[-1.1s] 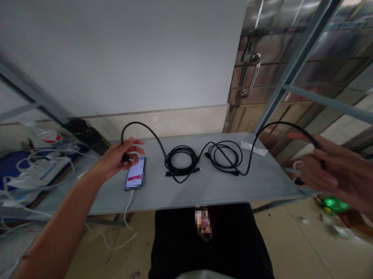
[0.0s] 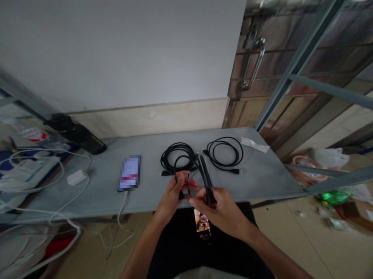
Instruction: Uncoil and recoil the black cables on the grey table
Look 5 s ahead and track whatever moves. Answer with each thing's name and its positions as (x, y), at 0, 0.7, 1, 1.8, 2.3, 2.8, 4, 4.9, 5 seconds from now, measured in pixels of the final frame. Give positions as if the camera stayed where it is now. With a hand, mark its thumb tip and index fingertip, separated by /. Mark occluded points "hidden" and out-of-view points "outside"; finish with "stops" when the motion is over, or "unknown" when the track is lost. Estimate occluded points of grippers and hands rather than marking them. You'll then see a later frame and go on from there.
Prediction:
thick black cable: (196, 175) (198, 173) (197, 174) (187, 165) (191, 164) (188, 165) (199, 157) (180, 155) (180, 155)
left hand: (185, 174)/(189, 174) (186, 178)/(192, 173) (178, 176)/(182, 174) (162, 174)/(172, 177) (165, 174)/(176, 180) (168, 172)/(179, 177) (183, 163)/(188, 165) (175, 163)/(177, 153) (176, 163)/(181, 155)
right hand: (190, 200)/(197, 205) (223, 167)/(225, 193) (220, 167)/(216, 189) (181, 205)/(188, 207) (185, 206)/(189, 204) (192, 196)/(197, 204) (208, 149)/(200, 155) (177, 165)/(176, 163) (178, 167)/(176, 164)

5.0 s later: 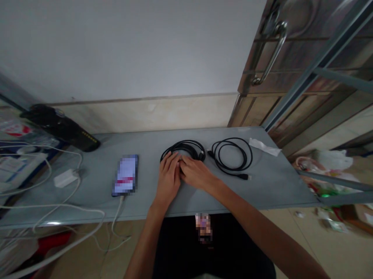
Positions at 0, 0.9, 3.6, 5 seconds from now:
thin black cable: (232, 156) (235, 159) (223, 199) (187, 152)
left hand: (178, 166)/(183, 157) (191, 173)/(188, 169) (165, 186)/(178, 175) (174, 155)/(173, 158)
right hand: (180, 170)/(177, 167) (230, 177)/(231, 173) (266, 212)/(243, 202) (196, 173)/(195, 171)

